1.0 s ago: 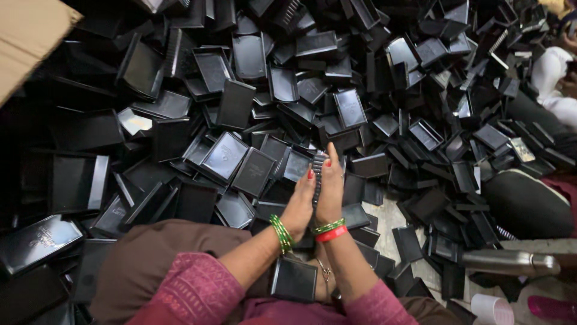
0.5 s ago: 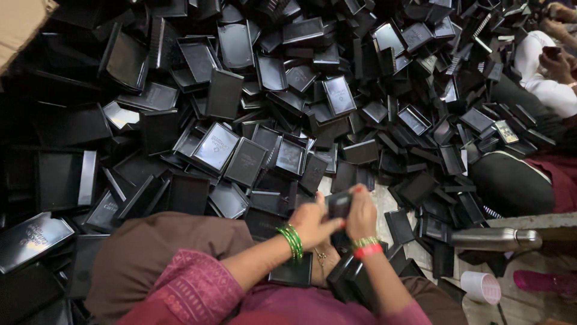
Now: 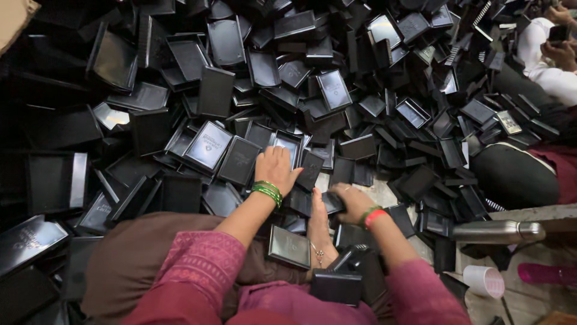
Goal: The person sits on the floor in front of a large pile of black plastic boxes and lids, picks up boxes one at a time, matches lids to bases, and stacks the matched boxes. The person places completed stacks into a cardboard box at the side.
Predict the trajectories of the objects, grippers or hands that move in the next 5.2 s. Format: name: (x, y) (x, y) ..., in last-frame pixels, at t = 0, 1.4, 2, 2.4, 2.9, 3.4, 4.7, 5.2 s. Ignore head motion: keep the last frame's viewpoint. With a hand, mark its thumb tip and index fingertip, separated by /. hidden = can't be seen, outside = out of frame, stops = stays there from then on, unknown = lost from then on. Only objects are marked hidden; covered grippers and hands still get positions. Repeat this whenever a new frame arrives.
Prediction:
glossy black plastic box lid: (286, 149) (317, 162) (314, 160) (339, 196) (337, 199) hidden hidden hidden
black plastic box base: hidden (330, 166) (320, 162) (342, 200) (338, 202) hidden hidden hidden
black plastic box lid: hidden hidden hidden (272, 181) (269, 177) (313, 167) (326, 179) (328, 176)
black plastic box base: hidden hidden hidden hidden hidden (352, 208) (341, 174) (335, 178)
left hand: (303, 168)/(289, 155) (323, 163)/(320, 159) (317, 167)/(316, 163) (344, 209)/(324, 208) (292, 207)/(297, 175) (316, 185)/(297, 143) (326, 188)/(331, 162) (325, 174)/(331, 153)
right hand: (337, 217)/(328, 187) (343, 152)/(324, 153) (331, 153)/(325, 139) (356, 180)/(351, 194) (329, 213)/(340, 180) (343, 215)/(352, 203) (339, 169)/(340, 150) (334, 173)/(339, 145)

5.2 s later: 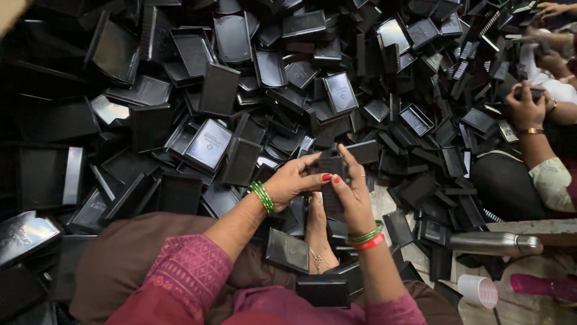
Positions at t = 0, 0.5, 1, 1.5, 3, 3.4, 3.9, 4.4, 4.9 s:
black plastic box lid: (331, 181) (332, 187) (344, 232) (345, 217) (345, 217) hidden hidden hidden hidden
black plastic box base: (338, 183) (336, 190) (347, 234) (345, 221) (345, 221) hidden hidden hidden hidden
black ribbed box base: hidden hidden hidden hidden (314, 154) (300, 178) (304, 180) (317, 195) (339, 226)
black plastic box lid: hidden hidden hidden (363, 179) (404, 192) (317, 183) (310, 181) (320, 195) (339, 225)
left hand: (327, 178)/(334, 156) (333, 184)/(336, 180) (323, 223)/(306, 212) (289, 214)/(288, 202) (323, 163)/(311, 132) (304, 176)/(310, 155) (304, 176)/(300, 151) (319, 199)/(312, 187) (249, 160)/(216, 141)
right hand: (337, 178)/(342, 149) (350, 173)/(346, 161) (352, 205)/(350, 213) (345, 176)/(366, 171) (443, 215)/(436, 188) (336, 166)/(319, 165) (323, 155)/(307, 158) (341, 170)/(329, 177) (358, 184)/(362, 191)

